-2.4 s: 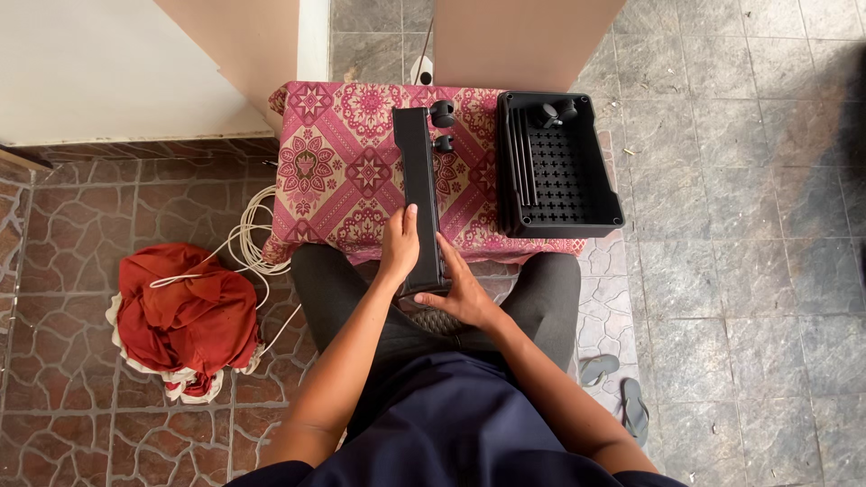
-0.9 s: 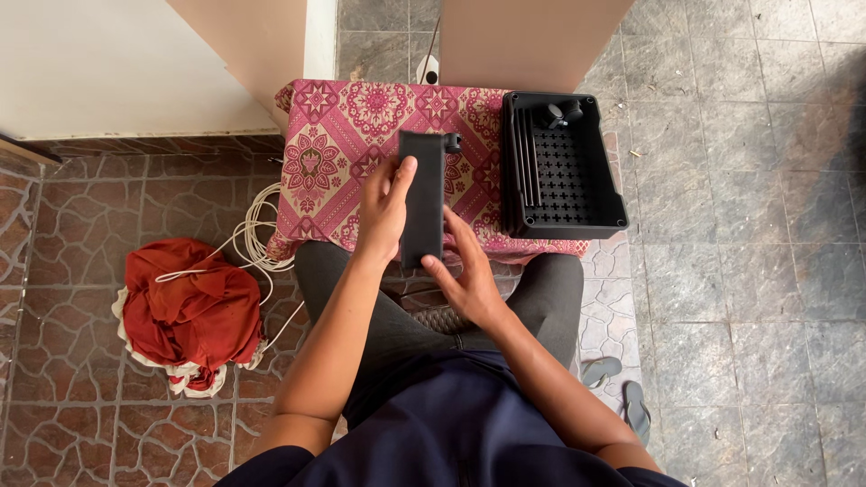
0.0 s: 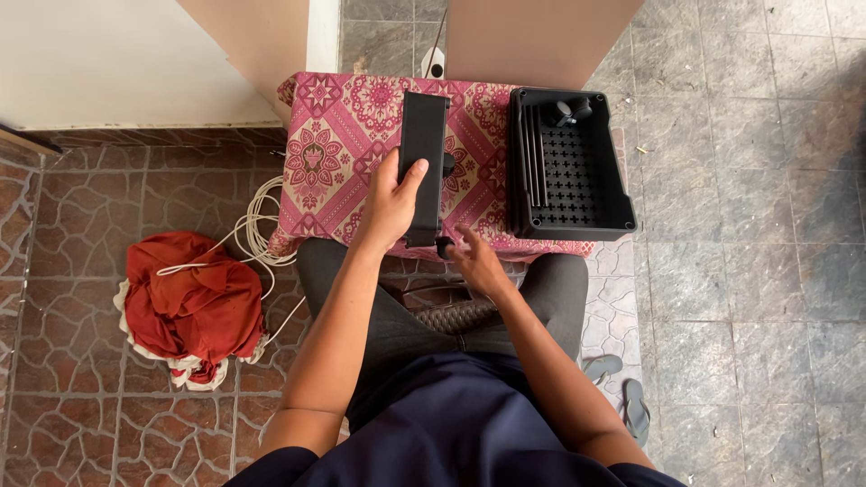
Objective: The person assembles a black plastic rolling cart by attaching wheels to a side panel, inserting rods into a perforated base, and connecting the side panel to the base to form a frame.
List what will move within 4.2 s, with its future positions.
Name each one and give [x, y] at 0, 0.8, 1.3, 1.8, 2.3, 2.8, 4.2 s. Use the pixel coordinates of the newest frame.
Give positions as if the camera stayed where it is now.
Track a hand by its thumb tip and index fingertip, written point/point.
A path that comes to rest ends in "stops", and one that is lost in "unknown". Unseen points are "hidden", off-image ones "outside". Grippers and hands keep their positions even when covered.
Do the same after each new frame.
black perforated plastic tray: [424, 168] [428, 130] [434, 138] [442, 163] [454, 194] [462, 198] [422, 120]
left hand: [425, 159]/[426, 165] [432, 124]/[432, 134] [438, 129]/[410, 93] [443, 163]/[417, 127] [452, 190]/[405, 128] [488, 161]/[474, 125] [421, 105]/[413, 81]
right hand: [449, 248]/[459, 227] [456, 238]/[456, 232] [459, 191]/[464, 156] [439, 222]/[465, 173] [451, 260]/[476, 202] [532, 176]/[537, 165] [435, 158]/[443, 123]

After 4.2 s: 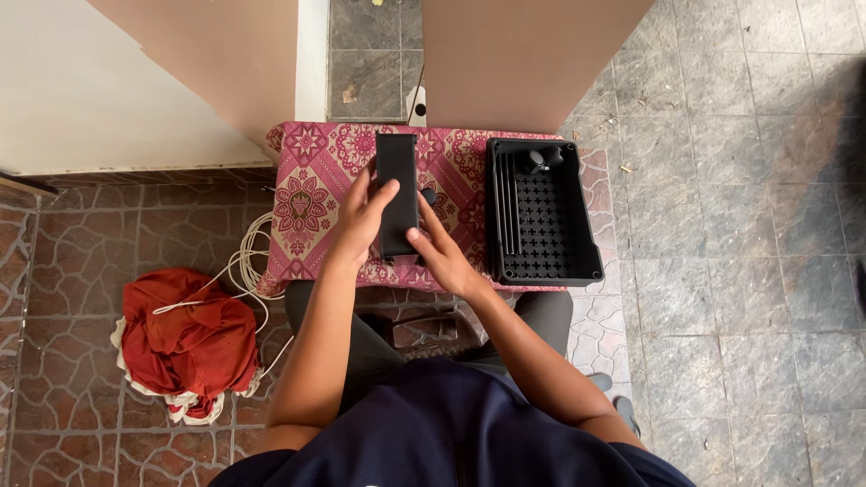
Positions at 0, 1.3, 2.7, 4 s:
black perforated plastic tray: [396, 193] [412, 189] [412, 189] [403, 177]
black caster wheel: [532, 160] [537, 157] [558, 224] [439, 240]
left hand: [394, 183]/[387, 156] [531, 174]/[522, 153] [544, 241]/[529, 232] [422, 239]/[423, 203]
right hand: [409, 232]/[417, 192] [534, 189]/[552, 169] [557, 231]/[553, 210] [426, 244]/[431, 227]

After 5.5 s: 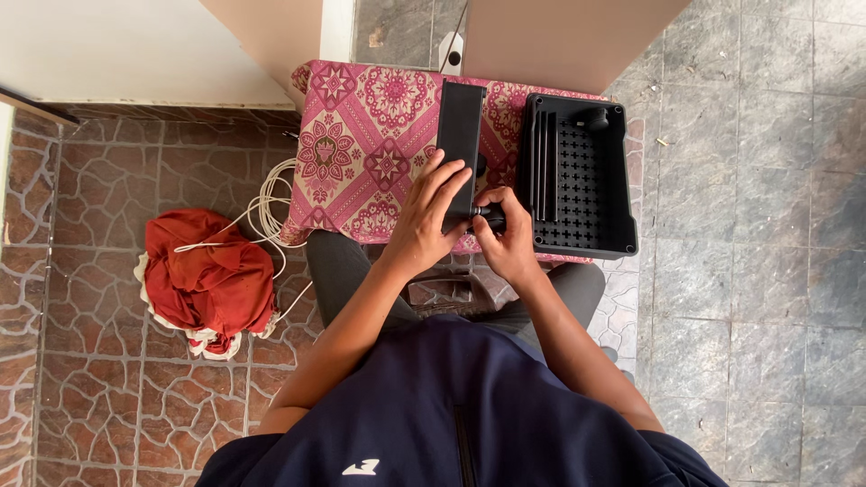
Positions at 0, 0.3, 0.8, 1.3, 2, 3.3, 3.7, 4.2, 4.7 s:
right hand: [478, 217]/[483, 204] [467, 219]/[486, 205] [470, 216]/[489, 206] [474, 216]/[487, 204] [467, 229]/[489, 202] [509, 205]/[505, 185] [537, 209]/[531, 194] [558, 211]/[536, 203] [492, 222]/[487, 203]

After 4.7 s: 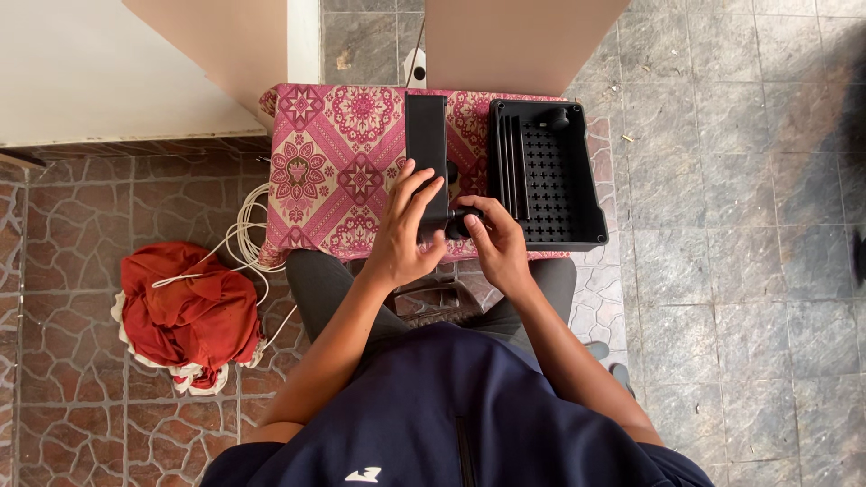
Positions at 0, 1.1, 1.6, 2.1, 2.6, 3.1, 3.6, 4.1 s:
left hand: [439, 226]/[438, 181] [444, 198]/[431, 178] [444, 198]/[404, 154] [442, 198]/[405, 157] [499, 245]/[496, 215] [547, 211]/[547, 178] [526, 154]/[524, 133] [527, 145]/[526, 122]
right hand: [466, 217]/[459, 200] [452, 229]/[459, 212] [453, 237]/[477, 192] [453, 240]/[476, 194] [485, 240]/[498, 199] [545, 215]/[574, 176] [538, 170]/[555, 136] [534, 146]/[552, 114]

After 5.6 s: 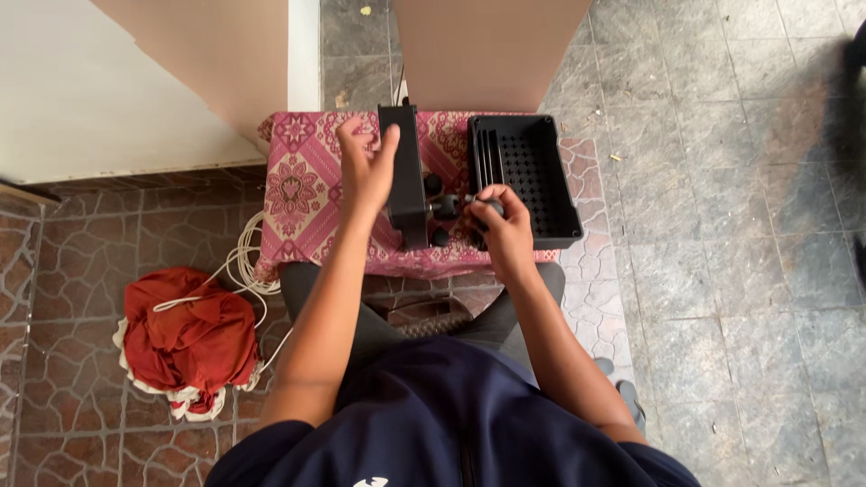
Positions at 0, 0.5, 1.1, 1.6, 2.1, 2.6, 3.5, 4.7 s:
black perforated plastic tray: [405, 176] [398, 231] [391, 263] [397, 277] [397, 269] [393, 250] [394, 252] [399, 245]
black caster wheel: [487, 211] [452, 218] [424, 253] [425, 247] [429, 251] [426, 241] stops
left hand: [396, 129]/[357, 114] [407, 230]/[393, 207] [415, 250]/[385, 215] [418, 253]/[400, 227] [414, 250]/[396, 231] [413, 245]/[398, 217] [419, 253]/[404, 226] [428, 257]/[409, 227]
right hand: [475, 202]/[481, 198] [441, 206]/[449, 197] [419, 247]/[422, 236] [431, 238]/[426, 229] [431, 245]/[427, 235] [427, 239]/[424, 229] [419, 250]/[427, 226] [407, 255]/[428, 228]

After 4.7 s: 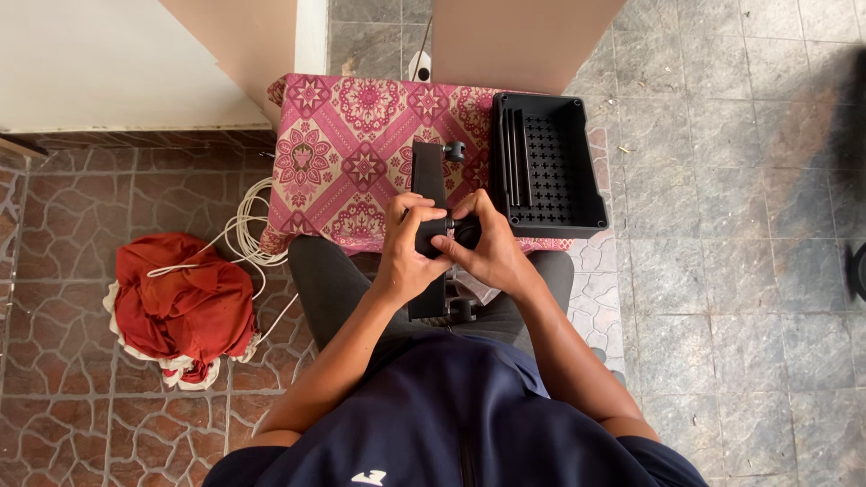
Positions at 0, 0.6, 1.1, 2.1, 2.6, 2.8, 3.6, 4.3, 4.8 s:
black perforated plastic tray: [429, 230] [430, 231] [428, 228] [428, 217] [444, 215] [442, 207] [416, 185] [430, 164] [429, 160]
black caster wheel: [465, 229] [465, 227] [475, 208] [475, 208] [475, 208] [475, 208] hidden hidden hidden
left hand: [456, 244]/[441, 212] [458, 242]/[443, 212] [453, 234]/[438, 204] [414, 234]/[390, 188] [411, 252]/[418, 259] [420, 255]/[430, 255] [380, 210]/[378, 203] [386, 199]/[389, 195] [411, 224]/[393, 201]
right hand: [437, 241]/[460, 214] [440, 236]/[462, 214] [505, 206]/[498, 196] [415, 283]/[465, 219] [436, 259]/[487, 218] [445, 259]/[490, 225] [464, 238]/[470, 228] [470, 223]/[473, 217] [448, 238]/[465, 221]

